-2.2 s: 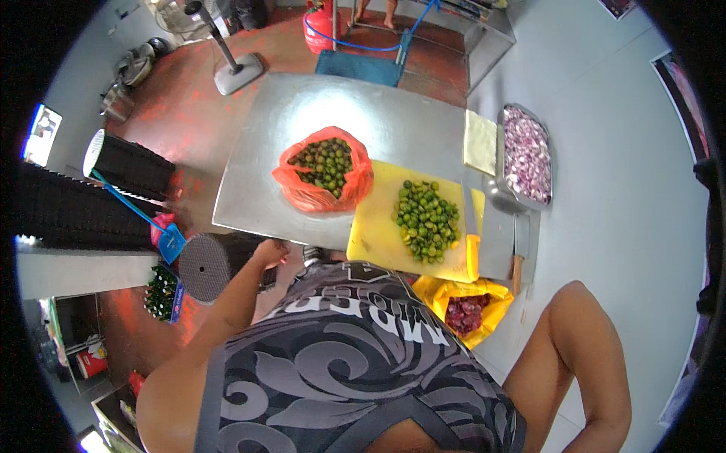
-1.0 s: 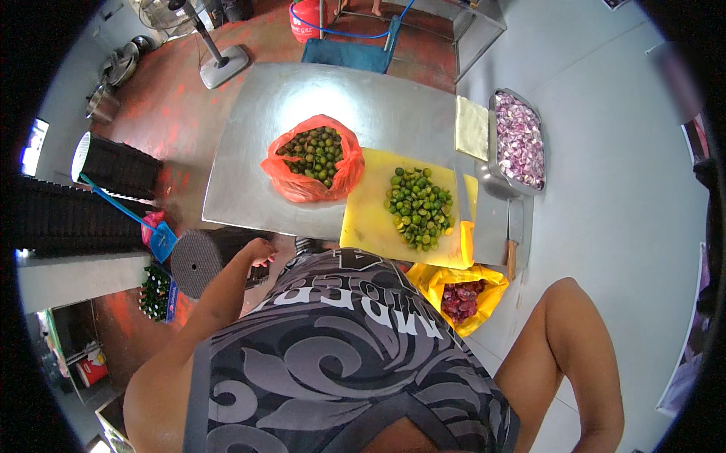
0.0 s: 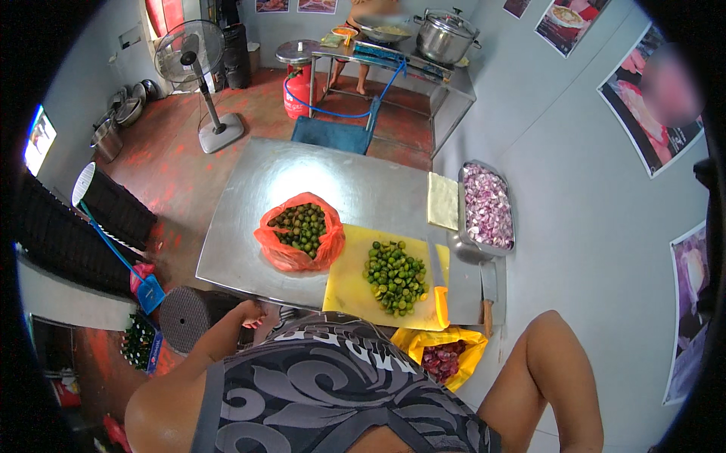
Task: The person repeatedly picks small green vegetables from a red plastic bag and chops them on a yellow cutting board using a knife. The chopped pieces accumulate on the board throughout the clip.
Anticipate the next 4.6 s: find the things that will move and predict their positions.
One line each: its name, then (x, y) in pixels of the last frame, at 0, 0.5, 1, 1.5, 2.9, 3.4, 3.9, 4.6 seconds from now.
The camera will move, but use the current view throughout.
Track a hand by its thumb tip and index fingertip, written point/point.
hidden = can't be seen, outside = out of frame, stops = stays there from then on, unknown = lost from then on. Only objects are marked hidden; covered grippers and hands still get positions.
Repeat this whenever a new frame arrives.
left hand: (266, 315)/(264, 320) (268, 313)/(267, 318) (270, 313)/(268, 318) (268, 315)/(267, 320) (173, 413)/(182, 385) (146, 417)/(135, 405) (126, 409)/(114, 404) (159, 419)/(128, 447)
right hand: outside outside outside outside (431, 249)/(423, 261) (384, 288)/(382, 301) (372, 292)/(376, 299) (380, 298)/(388, 301)

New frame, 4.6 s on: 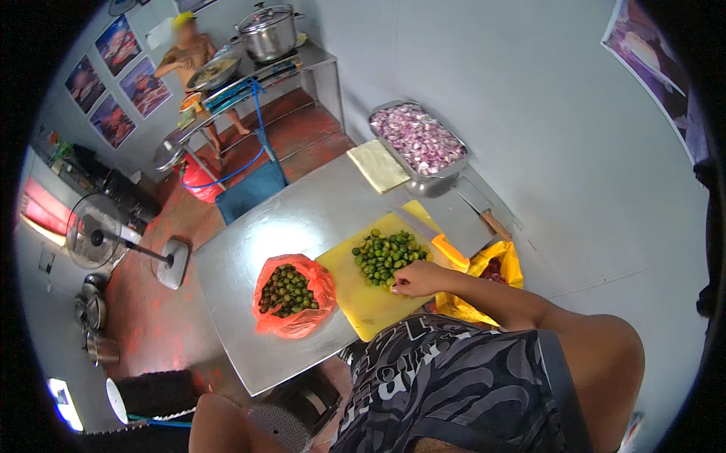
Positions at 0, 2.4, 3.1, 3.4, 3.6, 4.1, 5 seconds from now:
orange-handled kitchen knife: (433, 237) (433, 237) (433, 237) (433, 237) (433, 237) (432, 236) (402, 287)
left hand: outside outside/(272, 439) (315, 320)/(314, 316) (286, 269)/(284, 262) (288, 267)/(283, 258) (294, 261)/(294, 258) (352, 303)/(347, 291)
right hand: (394, 292)/(403, 288) (700, 280)/(687, 278) (415, 297)/(415, 303) (437, 263)/(436, 271) (450, 261)/(449, 268) (452, 246)/(456, 238) (420, 299)/(430, 293)

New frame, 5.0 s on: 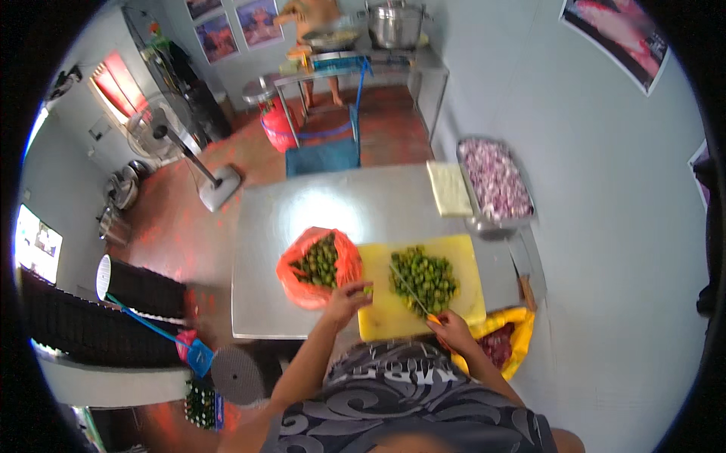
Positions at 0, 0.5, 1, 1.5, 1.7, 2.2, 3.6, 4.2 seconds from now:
orange-handled kitchen knife: (420, 304) (414, 315) (410, 310) (405, 310) (404, 308) (386, 284) (390, 318) (405, 312)
small green calamansi: (368, 290) (382, 286) (387, 294) (384, 294) (384, 294) (385, 294) hidden hidden
left hand: (369, 296)/(370, 283) (383, 295)/(384, 280) (386, 299)/(386, 288) (384, 298)/(383, 291) (384, 298)/(383, 291) (384, 300)/(383, 292) (325, 232)/(326, 226) (373, 290)/(377, 284)
right hand: (430, 323)/(441, 321) (423, 331)/(432, 334) (416, 331)/(428, 329) (416, 333)/(429, 331) (414, 330)/(425, 328) (392, 303)/(402, 303) (404, 338)/(415, 335) (413, 335)/(425, 333)

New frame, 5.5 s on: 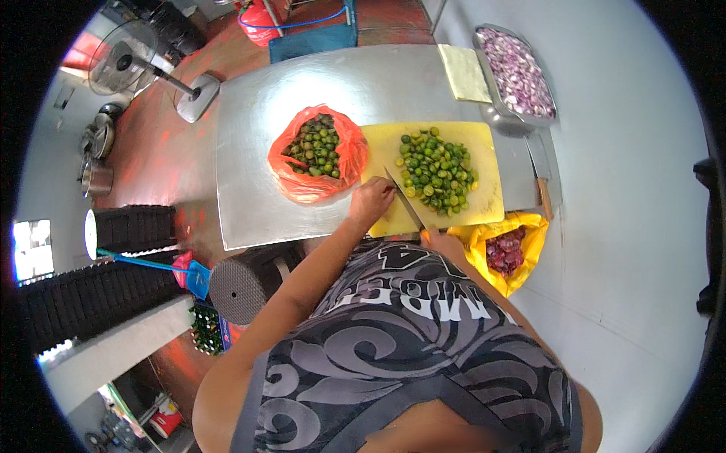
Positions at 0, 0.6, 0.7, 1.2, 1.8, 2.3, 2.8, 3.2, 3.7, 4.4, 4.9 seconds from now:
orange-handled kitchen knife: (410, 208) (399, 215) (402, 212) (398, 218) (415, 206) (415, 202) (413, 208) (410, 210) (391, 182) (402, 221) (403, 213)
small green calamansi: hidden hidden hidden hidden (378, 186) (391, 172) (389, 189) (387, 191) (389, 192) hidden hidden
left hand: (393, 192)/(391, 186) (329, 121)/(328, 121) (326, 121)/(326, 118) (322, 124)/(319, 120) (382, 192)/(382, 179) (388, 180)/(390, 165) (388, 195)/(388, 186) (385, 197)/(384, 189) (388, 195)/(387, 188) (334, 140)/(334, 135) (333, 123)/(331, 121)
right hand: (421, 237)/(430, 231) (412, 239)/(424, 235) (415, 236)/(426, 234) (410, 237)/(422, 234) (421, 230)/(433, 229) (424, 227)/(434, 227) (423, 232)/(435, 231) (421, 234)/(433, 231) (401, 209)/(409, 208) (419, 245)/(430, 240) (418, 239)/(430, 235)

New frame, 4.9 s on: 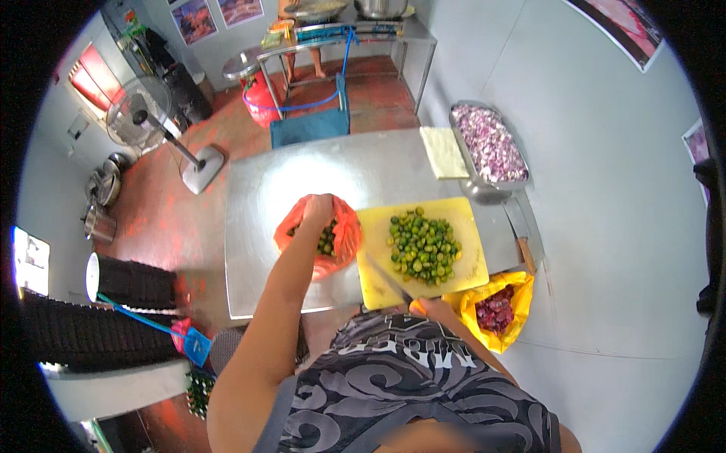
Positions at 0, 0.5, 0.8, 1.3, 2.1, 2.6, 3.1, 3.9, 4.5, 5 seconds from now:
orange-handled kitchen knife: (396, 288) (406, 278) (403, 277) (396, 273) (423, 281) (409, 278) (413, 281) (403, 285) (414, 283) (410, 283)
small green calamansi: hidden (369, 253) (385, 266) (383, 266) hidden hidden hidden hidden hidden hidden
small green calamansi: hidden hidden hidden hidden hidden hidden hidden hidden (357, 238) (388, 268)
left hand: (330, 207)/(328, 205) (367, 257)/(363, 248) (385, 272)/(380, 264) (384, 272)/(380, 266) (372, 255)/(370, 252) (362, 212)/(357, 202) (328, 206)/(328, 200) (335, 226)/(340, 216) (352, 244)/(360, 228) (388, 274)/(383, 265)
right hand: (411, 310)/(422, 305) (416, 300)/(426, 296) (415, 300)/(427, 296) (406, 295)/(415, 293) (428, 310)/(438, 307) (422, 301)/(430, 300) (423, 304)/(432, 302) (412, 308)/(423, 304) (426, 303)/(436, 301) (421, 304)/(431, 301)

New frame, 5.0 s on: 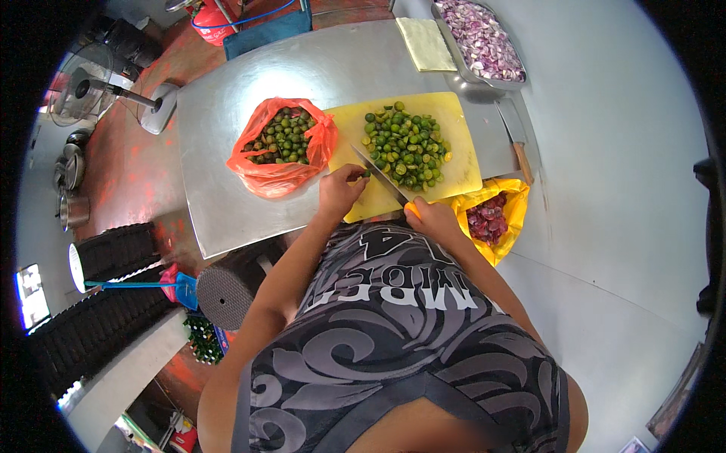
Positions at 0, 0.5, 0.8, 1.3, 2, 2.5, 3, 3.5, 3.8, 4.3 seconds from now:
orange-handled kitchen knife: (392, 189) (389, 187) (387, 187) (369, 175) (393, 191) (394, 188) (388, 184) (372, 171) (367, 171) (391, 194)
small green calamansi: hidden hidden hidden hidden hidden (315, 143) (362, 169) (361, 170) (360, 168) hidden
left hand: (366, 180)/(361, 170) (365, 183)/(362, 175) (364, 183)/(362, 175) (365, 182)/(362, 176) (301, 123)/(302, 115) (311, 148)/(315, 137) (360, 175)/(355, 168) (361, 175)/(356, 167) (361, 176)/(358, 168) (301, 134)/(301, 127)
right hand: (406, 212)/(418, 208) (404, 211)/(415, 206) (403, 209)/(412, 205) (384, 200)/(393, 197) (407, 215)/(417, 211) (407, 211)/(415, 208) (404, 207)/(416, 205) (387, 195)/(397, 193) (382, 197)/(391, 194) (405, 219)/(416, 215)

